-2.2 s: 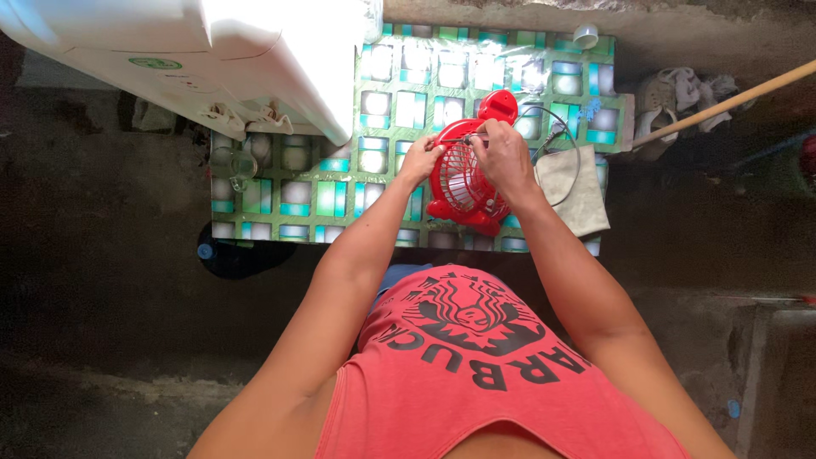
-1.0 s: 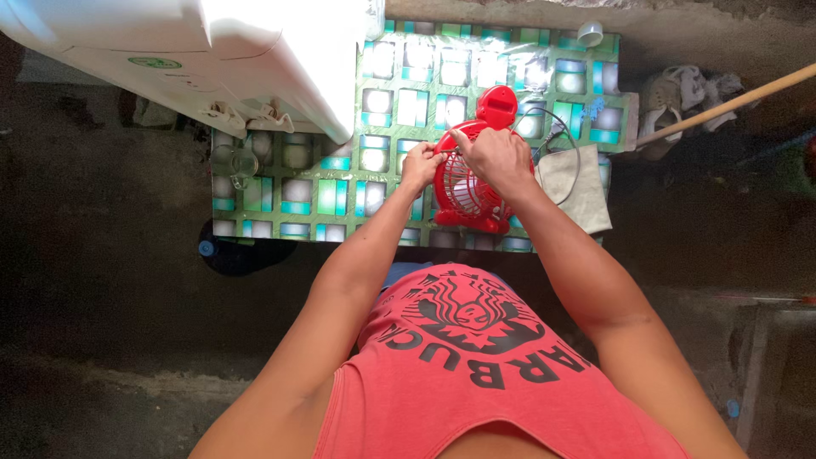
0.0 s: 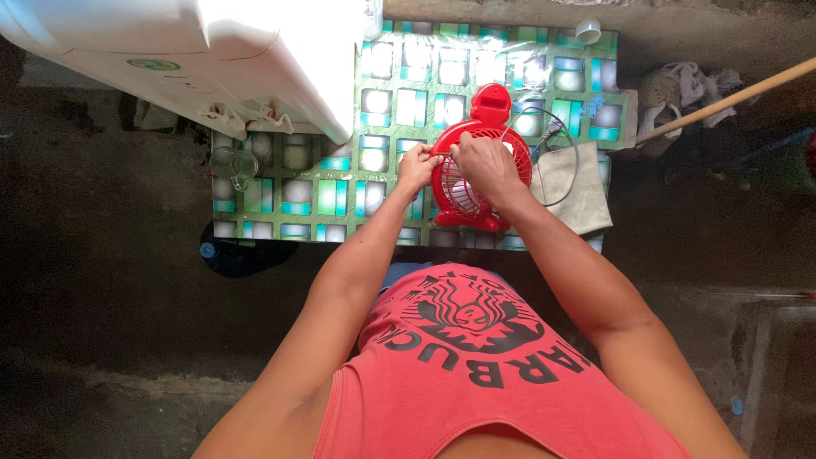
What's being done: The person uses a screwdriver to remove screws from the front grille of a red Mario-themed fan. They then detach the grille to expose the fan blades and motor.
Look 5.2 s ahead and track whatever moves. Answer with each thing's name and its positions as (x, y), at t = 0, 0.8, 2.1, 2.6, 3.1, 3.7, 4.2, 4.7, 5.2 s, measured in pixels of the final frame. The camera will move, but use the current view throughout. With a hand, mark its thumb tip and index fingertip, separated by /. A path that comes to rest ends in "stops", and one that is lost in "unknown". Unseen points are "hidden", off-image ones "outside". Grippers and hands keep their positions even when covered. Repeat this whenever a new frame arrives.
screwdriver: (453, 153) (453, 156) (451, 157) (457, 155) (456, 154) (495, 131) (473, 158) (463, 171) (461, 178)
left hand: (440, 159)/(436, 153) (440, 161)/(437, 155) (439, 160)/(435, 156) (440, 159)/(436, 154) (439, 160)/(436, 155) (445, 139)/(433, 132) (441, 164)/(439, 164) (437, 178)/(435, 170) (438, 173)/(437, 161)
right hand: (451, 147)/(468, 151) (451, 155)/(464, 150) (451, 163)/(455, 150) (458, 163)/(463, 143) (459, 154)/(465, 147) (499, 133)/(509, 125) (477, 157)/(488, 149) (465, 171)/(476, 164) (462, 186)/(471, 174)

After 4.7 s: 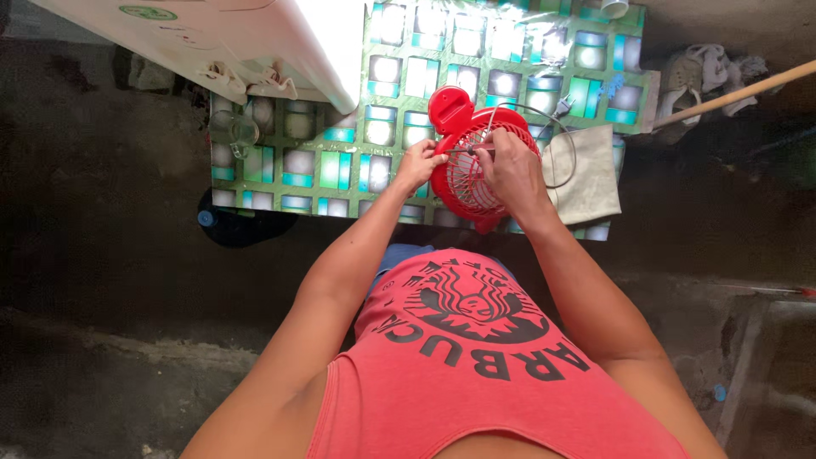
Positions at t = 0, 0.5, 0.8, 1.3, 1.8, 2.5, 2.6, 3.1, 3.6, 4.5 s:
red Mario-themed fan: (478, 161) (483, 153) (485, 145) (487, 136) (487, 127) (495, 122) (495, 123) (481, 124) (472, 132) (470, 139)
screwdriver: (474, 150) (472, 157) (472, 156) (476, 154) (473, 147) (478, 143) (484, 150) (466, 138) (487, 167) (490, 175)
left hand: (445, 157)/(442, 149) (446, 152)/(445, 140) (443, 145)/(443, 130) (446, 140)/(441, 124) (447, 130)/(441, 113) (454, 123)/(450, 106) (454, 124)/(450, 106) (439, 131)/(436, 114) (428, 139)/(425, 129) (420, 150)/(420, 141)
right hand: (477, 151)/(489, 144) (473, 166)/(483, 154) (469, 166)/(482, 154) (480, 148)/(468, 166) (476, 141)/(484, 150) (485, 142)/(491, 152) (488, 140)/(484, 166) (465, 152)/(473, 142) (446, 141)/(464, 145) (431, 165)/(429, 160)

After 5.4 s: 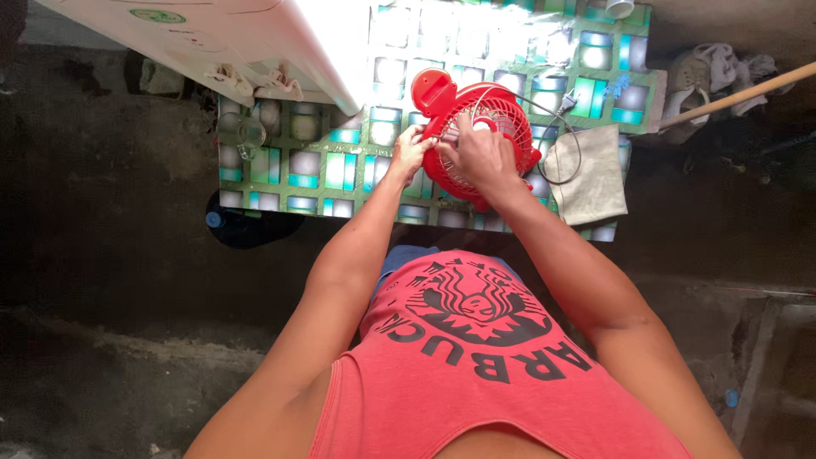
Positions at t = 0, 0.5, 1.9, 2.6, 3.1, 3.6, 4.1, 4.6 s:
red Mario-themed fan: (476, 138) (476, 138) (480, 114) stops
screwdriver: (449, 143) (441, 136) (497, 169) (475, 164) (472, 165) (469, 168) stops
left hand: (433, 139)/(432, 132) (434, 137)/(436, 126) (460, 176)/(459, 173) (459, 178)/(455, 174) stops
right hand: (442, 146)/(460, 135) (457, 142)/(449, 133) (503, 169)/(513, 165) (477, 158)/(493, 156) (472, 156)/(495, 157) (475, 175)/(479, 166) (467, 165)/(481, 162) (466, 172)/(484, 170)

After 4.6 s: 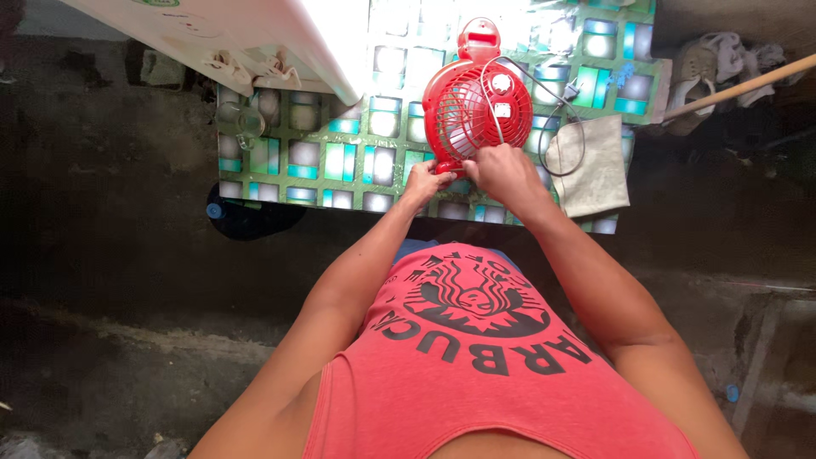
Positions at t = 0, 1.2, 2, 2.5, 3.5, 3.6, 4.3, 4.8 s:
red Mario-themed fan: (477, 106) (477, 108) (483, 99) (508, 118) (503, 109) (500, 109) (506, 117) (517, 129)
screwdriver: (468, 167) (472, 162) (483, 162) (468, 186) (466, 182) (466, 181) (485, 177) (481, 154)
left hand: (454, 176)/(451, 168) (452, 174)/(449, 167) (452, 161)/(437, 127) (461, 155)/(476, 123) (436, 111)/(466, 135) (431, 111)/(462, 138) (452, 143)/(465, 165) (464, 184)/(466, 182)
right hand: (466, 166)/(485, 165) (473, 168)/(480, 158) (486, 170)/(488, 160) (460, 192)/(459, 173) (454, 189)/(464, 179) (454, 188)/(465, 178) (474, 165)/(472, 181) (474, 161)/(477, 150)

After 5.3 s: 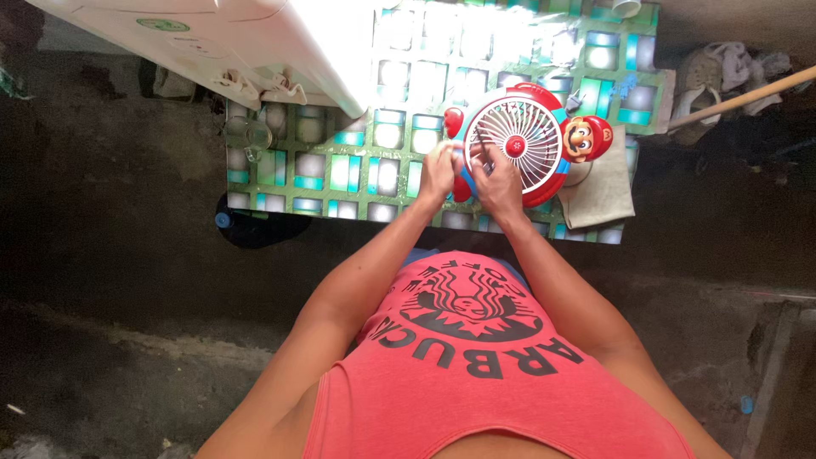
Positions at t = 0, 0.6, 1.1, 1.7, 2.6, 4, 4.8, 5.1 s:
red Mario-themed fan: (516, 147) (498, 145) (498, 145) (498, 145) (498, 145) (504, 137) (506, 129) (501, 126)
screwdriver: (483, 153) (490, 121) (467, 76) (446, 72) (478, 39) (599, 104) (613, 103) (574, 163)
left hand: (450, 148)/(463, 151) (464, 131)/(478, 118) (449, 107)/(450, 101) (438, 92)/(441, 88) (448, 57)/(452, 56) (565, 152)/(584, 103) (522, 145)/(524, 105) (497, 192)/(501, 132)
right hand: (472, 160)/(475, 152) (473, 131)/(475, 125) (473, 93)/(475, 88) (452, 94)/(460, 88) (464, 56)/(467, 56) (587, 115)/(597, 110) (600, 109)/(601, 109) (566, 157)/(553, 162)

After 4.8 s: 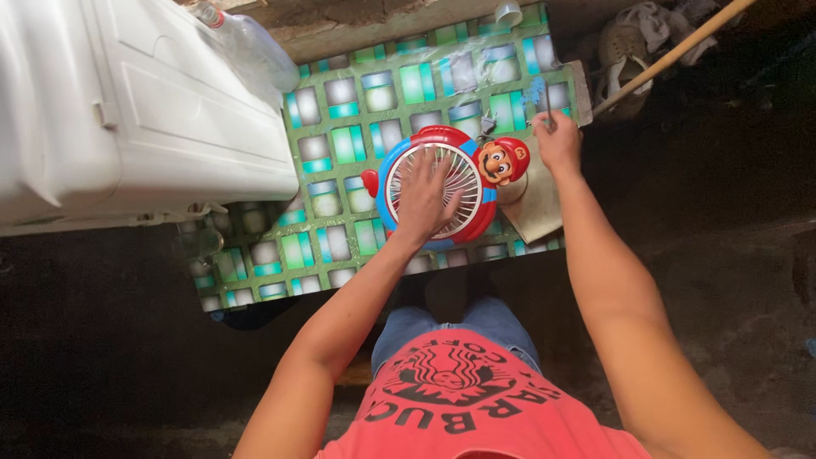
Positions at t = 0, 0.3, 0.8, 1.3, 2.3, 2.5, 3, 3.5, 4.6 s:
red Mario-themed fan: (435, 186) (428, 185) (425, 192) (426, 190) (420, 197) (416, 202) (413, 192) (392, 198) (426, 196)
screwdriver: (548, 115) (525, 187) (492, 220) (471, 184) (485, 168) (472, 200) (474, 195) (446, 192) (488, 187)
left hand: (459, 194)/(447, 156) (447, 247)/(428, 193) (444, 256)/(436, 206) (435, 234)/(407, 186) (377, 217)/(382, 203) (374, 216)/(379, 204) (373, 203)/(370, 198) (426, 228)/(400, 212) (385, 203)/(368, 196)
right hand: (536, 124)/(539, 123) (513, 185)/(505, 189) (476, 211)/(474, 219) (462, 192)/(456, 183) (472, 173)/(474, 167) (456, 200)/(462, 189) (461, 198)/(461, 192) (422, 193)/(434, 199) (472, 193)/(483, 192)

